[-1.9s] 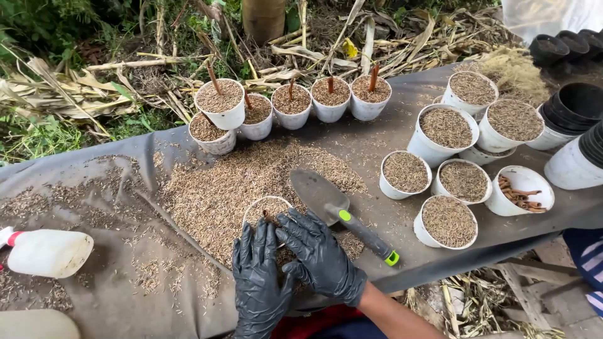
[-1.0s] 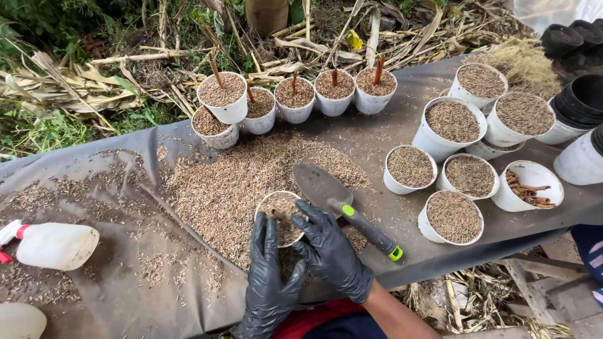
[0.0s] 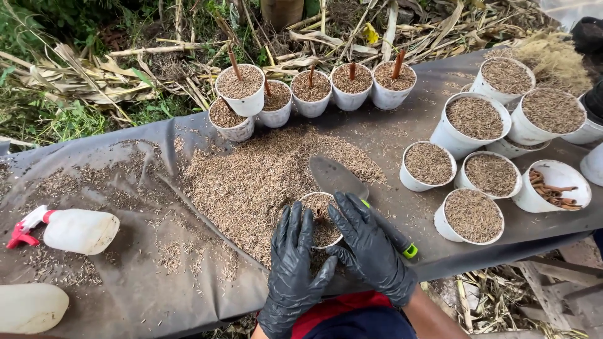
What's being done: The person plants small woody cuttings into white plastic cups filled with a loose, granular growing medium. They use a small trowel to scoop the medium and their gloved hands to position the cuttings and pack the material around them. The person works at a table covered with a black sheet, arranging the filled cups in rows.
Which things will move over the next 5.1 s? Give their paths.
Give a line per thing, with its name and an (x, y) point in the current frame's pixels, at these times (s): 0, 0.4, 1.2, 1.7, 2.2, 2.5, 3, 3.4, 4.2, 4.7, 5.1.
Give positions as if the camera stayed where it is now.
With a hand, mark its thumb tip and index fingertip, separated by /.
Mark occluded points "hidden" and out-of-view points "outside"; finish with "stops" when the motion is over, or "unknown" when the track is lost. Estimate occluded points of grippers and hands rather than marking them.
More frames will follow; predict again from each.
left hand: (334, 254)/(307, 210) (339, 260)/(317, 214) (335, 246)/(313, 197) (335, 243)/(316, 196) (333, 247)/(312, 199) (330, 248)/(310, 200) (338, 253)/(308, 208) (333, 261)/(317, 221) (327, 253)/(310, 210) (329, 245)/(307, 204) (328, 245)/(308, 201)
right hand: (330, 244)/(326, 206) (345, 228)/(320, 207) (336, 228)/(322, 202) (325, 244)/(321, 201) (327, 245)/(319, 197) (325, 243)/(322, 206) (329, 257)/(327, 218) (329, 254)/(324, 233) (328, 242)/(323, 215) (326, 242)/(323, 206) (324, 244)/(320, 203)

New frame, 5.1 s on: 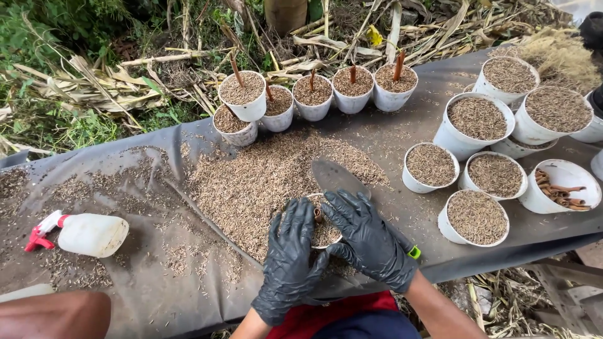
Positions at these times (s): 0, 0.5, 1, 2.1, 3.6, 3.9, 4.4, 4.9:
left hand: (330, 247)/(309, 203) (333, 240)/(316, 200) (338, 243)/(319, 200) (339, 250)/(311, 208) (333, 256)/(312, 216) (333, 255)/(306, 211) (334, 243)/(310, 202) (331, 250)/(314, 203)
right hand: (325, 246)/(321, 205) (332, 232)/(319, 203) (325, 237)/(319, 205) (329, 256)/(326, 211) (336, 260)/(356, 204) (333, 247)/(328, 217) (325, 242)/(320, 207) (324, 241)/(319, 203)

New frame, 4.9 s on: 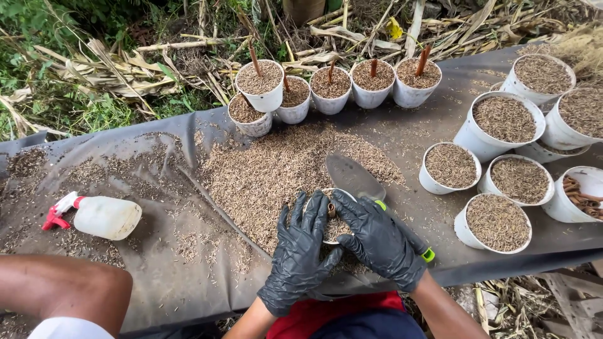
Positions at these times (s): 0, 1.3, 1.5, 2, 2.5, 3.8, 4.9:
left hand: (342, 246)/(327, 198) (341, 238)/(322, 189) (342, 241)/(322, 194) (335, 242)/(314, 194) (343, 250)/(325, 203) (346, 251)/(328, 201) (341, 246)/(322, 198)
right hand: (336, 237)/(333, 198) (338, 227)/(334, 197) (333, 235)/(330, 204) (336, 246)/(335, 205) (352, 236)/(341, 211) (332, 237)/(336, 195) (341, 224)/(337, 194)

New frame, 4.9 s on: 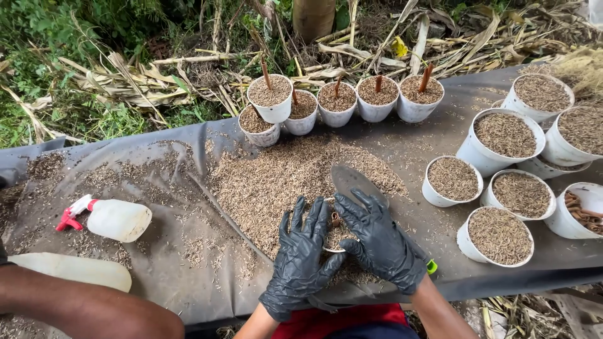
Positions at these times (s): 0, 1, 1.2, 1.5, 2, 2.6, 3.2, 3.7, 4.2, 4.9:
left hand: (344, 251)/(327, 204) (345, 261)/(329, 213) (347, 259)/(333, 216) (346, 254)/(327, 208) (347, 249)/(329, 206) (349, 250)/(334, 205) (350, 250)/(332, 201) (350, 246)/(331, 198) (344, 247)/(326, 201) (354, 268)/(330, 217)
right hand: (344, 230)/(341, 200) (354, 242)/(344, 216) (346, 245)/(344, 215) (348, 242)/(345, 214) (365, 227)/(338, 217) (350, 229)/(339, 209) (357, 231)/(340, 213) (362, 226)/(339, 210) (362, 232)/(339, 212) (346, 253)/(343, 219)

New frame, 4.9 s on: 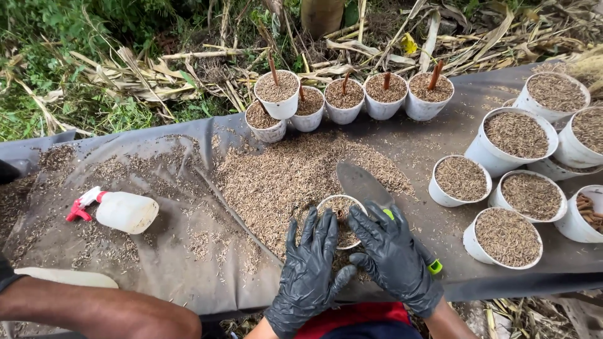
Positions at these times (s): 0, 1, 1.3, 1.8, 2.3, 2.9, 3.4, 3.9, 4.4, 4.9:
white plastic cup with growing medium and a woody cutting: (342, 221) (340, 222) (340, 222) (342, 221) (348, 218) (350, 182) (328, 99) (330, 85) stops
left hand: (359, 268)/(336, 217) (340, 254)/(336, 222) (331, 252)/(327, 225) (339, 246)/(312, 212) (341, 244)/(317, 205) (339, 204)/(315, 167) (324, 114)/(302, 86) (331, 101)/(308, 76) (338, 121)/(313, 94) (333, 122)/(311, 95)
right hand: (352, 252)/(349, 218) (395, 244)/(370, 206) (362, 241)/(356, 217) (359, 244)/(370, 206) (375, 240)/(374, 216) (370, 202)/(380, 165) (349, 112)/(357, 86) (342, 101)/(355, 71) (337, 104)/(352, 71) (336, 108)/(353, 71)

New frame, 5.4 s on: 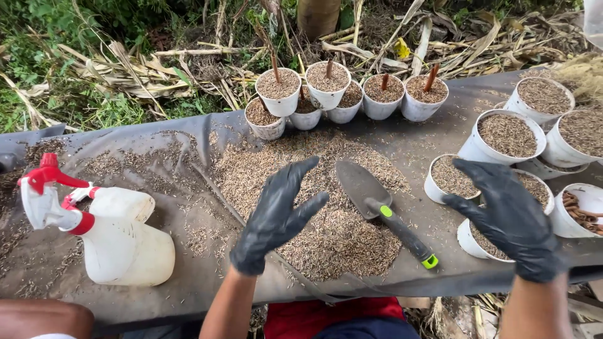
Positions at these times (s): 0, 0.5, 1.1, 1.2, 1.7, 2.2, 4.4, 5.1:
white plastic cup filled with growing medium: (483, 239) (483, 239) (487, 232) (483, 230) (465, 226) (362, 219) (331, 214) (331, 214)
left hand: (326, 200)/(316, 158) (295, 242)/(291, 222) (295, 244)/(291, 226) (294, 244)/(291, 226) (295, 246)/(293, 229) (315, 246)/(298, 216) (341, 239)/(328, 203) (341, 237)/(327, 205)
right hand: (445, 203)/(452, 160) (479, 264)/(526, 211) (468, 250)/(522, 214) (464, 249)/(512, 212) (448, 252)/(495, 207) (347, 250)/(375, 193) unknown

